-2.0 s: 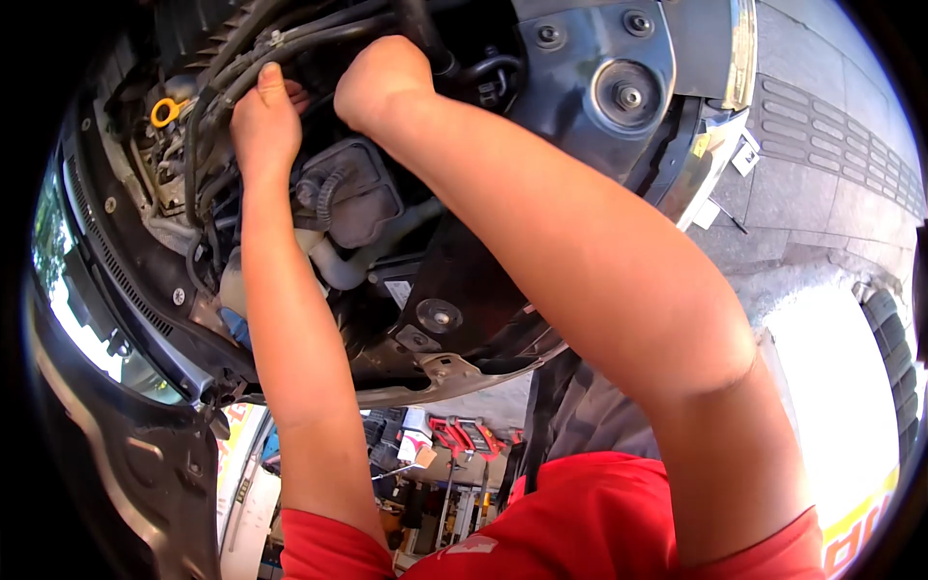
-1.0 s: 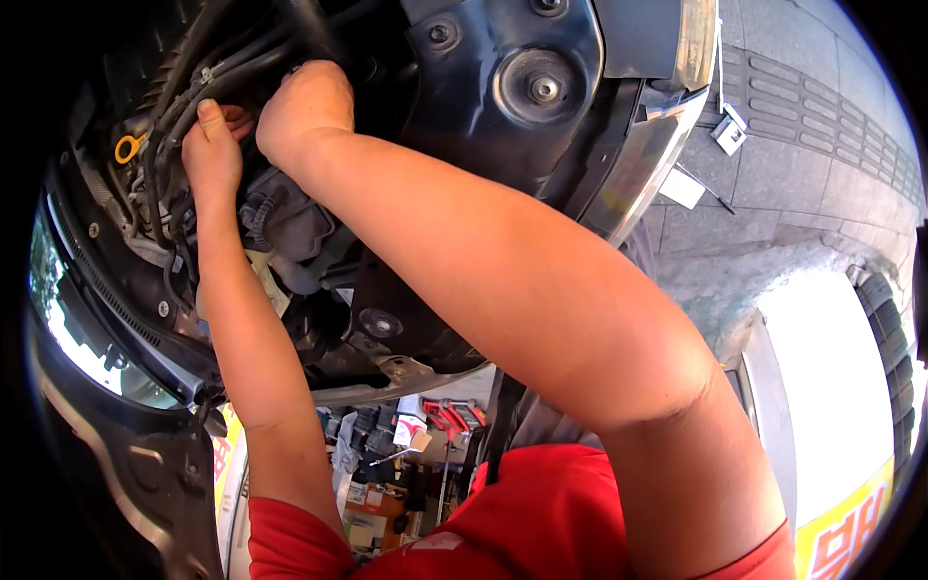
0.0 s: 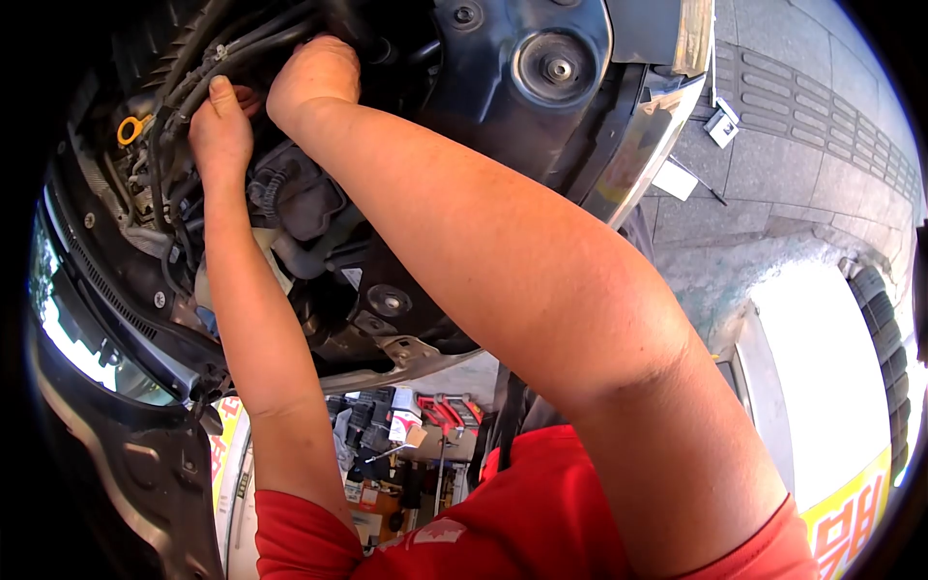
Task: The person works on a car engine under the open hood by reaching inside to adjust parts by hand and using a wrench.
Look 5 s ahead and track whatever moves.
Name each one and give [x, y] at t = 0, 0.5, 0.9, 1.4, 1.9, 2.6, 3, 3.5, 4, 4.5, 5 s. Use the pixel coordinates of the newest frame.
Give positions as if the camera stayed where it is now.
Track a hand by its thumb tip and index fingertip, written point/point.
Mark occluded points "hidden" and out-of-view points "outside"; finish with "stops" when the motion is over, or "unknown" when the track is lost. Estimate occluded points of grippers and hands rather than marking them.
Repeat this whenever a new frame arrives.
right hand: [295, 72]/[303, 75] [290, 80]/[303, 68] [282, 63]/[292, 63] [279, 36]/[291, 55] [292, 65]/[303, 59] [284, 61]/[304, 58] [287, 65]/[301, 68] [309, 120]/[312, 109] [309, 125]/[317, 110] [307, 132]/[306, 120] [314, 114]/[316, 111]

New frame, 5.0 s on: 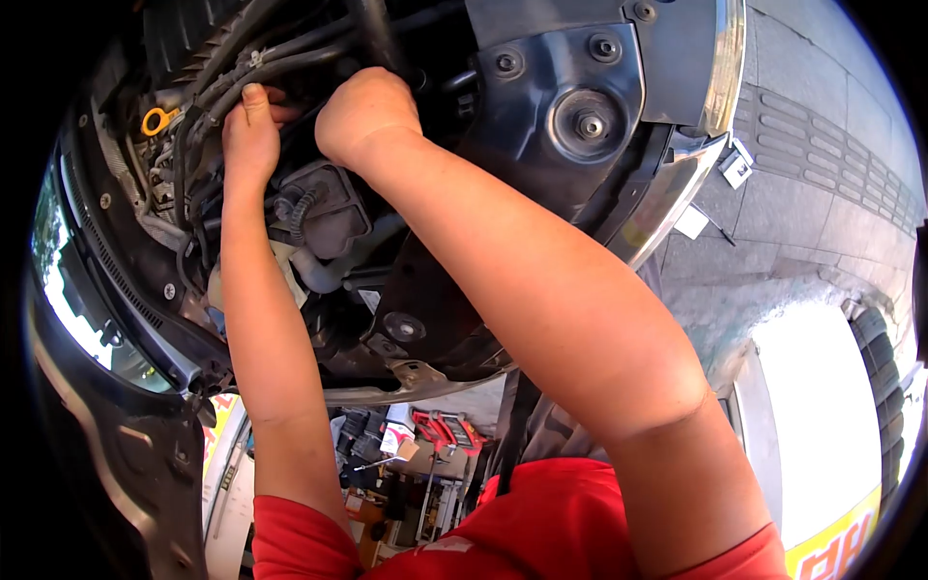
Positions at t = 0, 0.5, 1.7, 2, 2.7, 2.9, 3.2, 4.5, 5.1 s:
right hand: [347, 137]/[349, 133] [344, 125]/[347, 126] [325, 149]/[327, 148] [318, 145]/[319, 136] [346, 128]/[353, 111] [358, 146]/[355, 130] [379, 164]/[375, 149] [328, 94]/[338, 92] [329, 97]/[337, 88]

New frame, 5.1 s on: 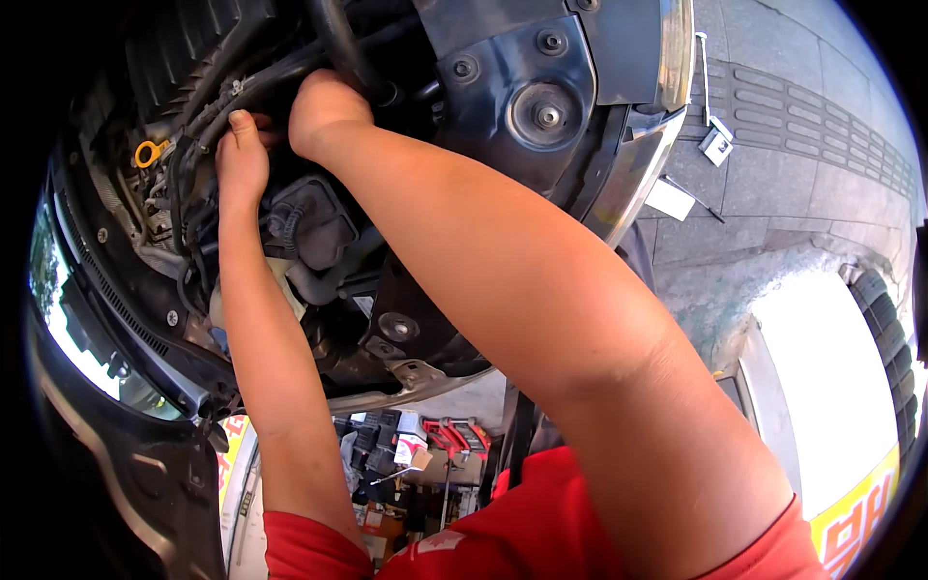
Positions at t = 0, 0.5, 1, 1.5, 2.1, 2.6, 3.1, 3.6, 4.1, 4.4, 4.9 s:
right hand: [308, 118]/[315, 108] [316, 137]/[314, 124] [319, 130]/[321, 128] [340, 139]/[336, 131] [323, 152]/[322, 143] [309, 126]/[311, 122] [301, 111]/[305, 106] [291, 109]/[297, 107] [285, 118]/[298, 108] [326, 131]/[328, 119] [327, 144]/[331, 138]

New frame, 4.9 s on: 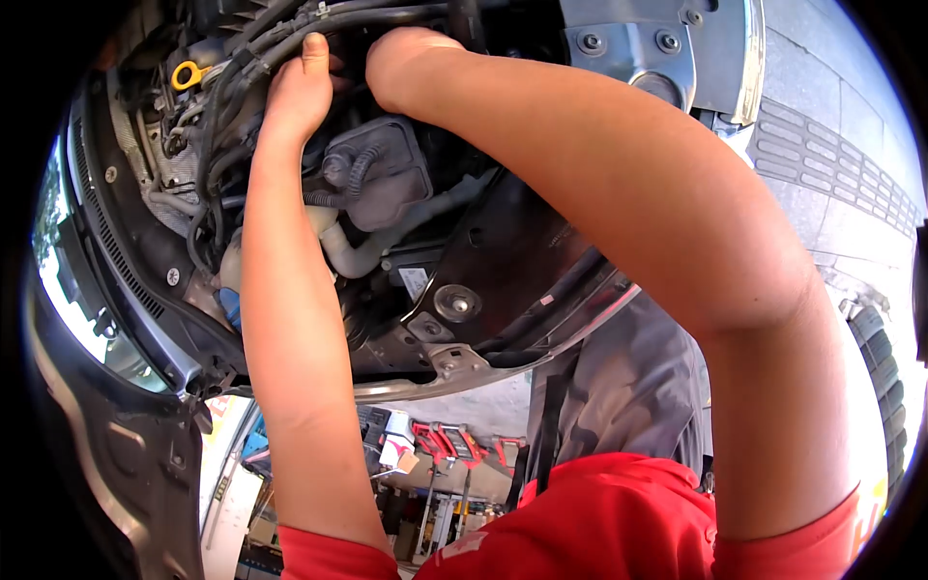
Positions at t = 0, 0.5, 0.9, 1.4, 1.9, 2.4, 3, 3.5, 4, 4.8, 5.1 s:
steel open-ended wrench: hidden [573, 92] [610, 95] [610, 105] [613, 96] hidden hidden hidden hidden hidden hidden
right hand: [401, 96]/[402, 93] [649, 132]/[635, 114] [677, 155]/[662, 124] [670, 164]/[658, 130] [679, 133]/[665, 98] [413, 65]/[429, 67] [411, 51]/[411, 51] [369, 56]/[374, 58] [388, 38]/[401, 44] [358, 43]/[369, 39] [388, 13]/[421, 6]

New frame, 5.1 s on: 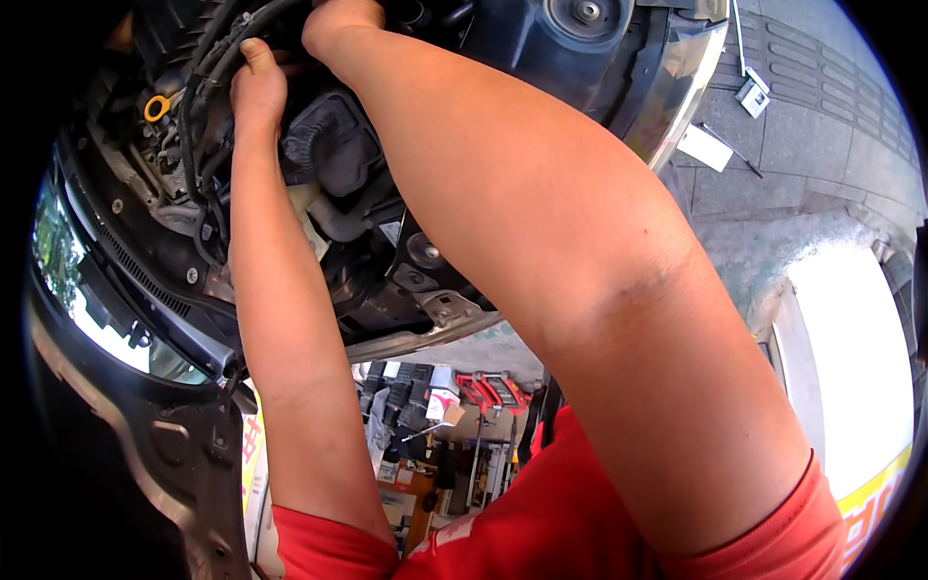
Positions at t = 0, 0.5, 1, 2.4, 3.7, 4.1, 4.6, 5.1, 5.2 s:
left hand: [252, 37]/[280, 54] [246, 38]/[257, 55] [248, 35]/[259, 54] [244, 35]/[295, 47] [238, 39]/[278, 50] [241, 42]/[282, 53] [243, 38]/[285, 51] stops
right hand: outside outside [333, 19]/[339, 19] [308, 23]/[319, 19] [622, 296]/[606, 297] [621, 267]/[612, 271] [617, 260]/[606, 262] [592, 278]/[588, 283] [588, 284]/[584, 289]

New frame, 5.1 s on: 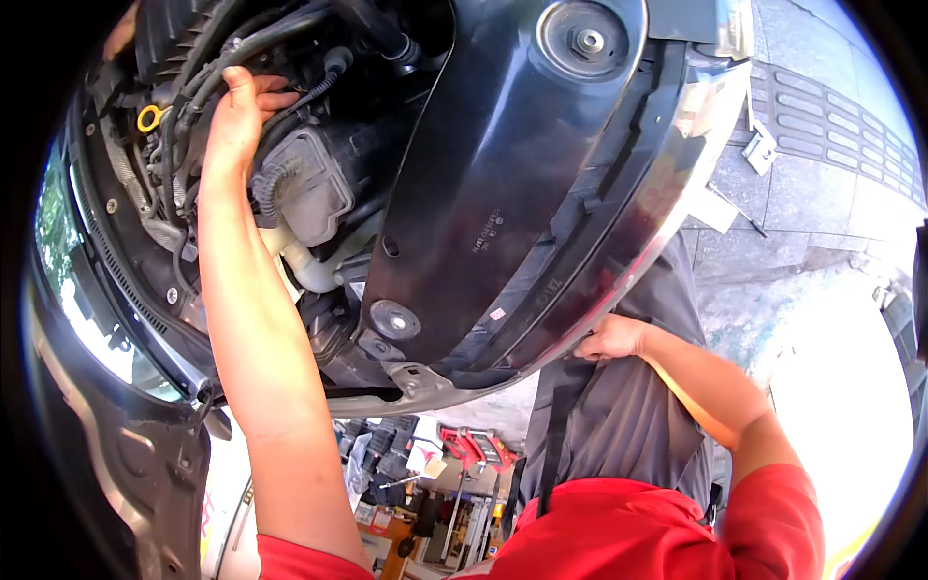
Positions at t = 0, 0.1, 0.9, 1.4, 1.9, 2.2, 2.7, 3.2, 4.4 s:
left hand: [235, 62]/[281, 79] [236, 64]/[282, 81] [235, 72]/[280, 83] [326, 93]/[310, 77] [401, 37]/[396, 31] [386, 32]/[385, 29] [370, 50]/[372, 49] [368, 66]/[368, 67] [368, 66]/[373, 68]
right hand: [580, 353]/[576, 357] [576, 359]/[572, 363] [622, 337]/[619, 343] [623, 331]/[618, 338] [623, 321]/[615, 326] [624, 313]/[616, 319] [624, 303]/[629, 307] [626, 290]/[633, 301] [623, 288]/[613, 287]

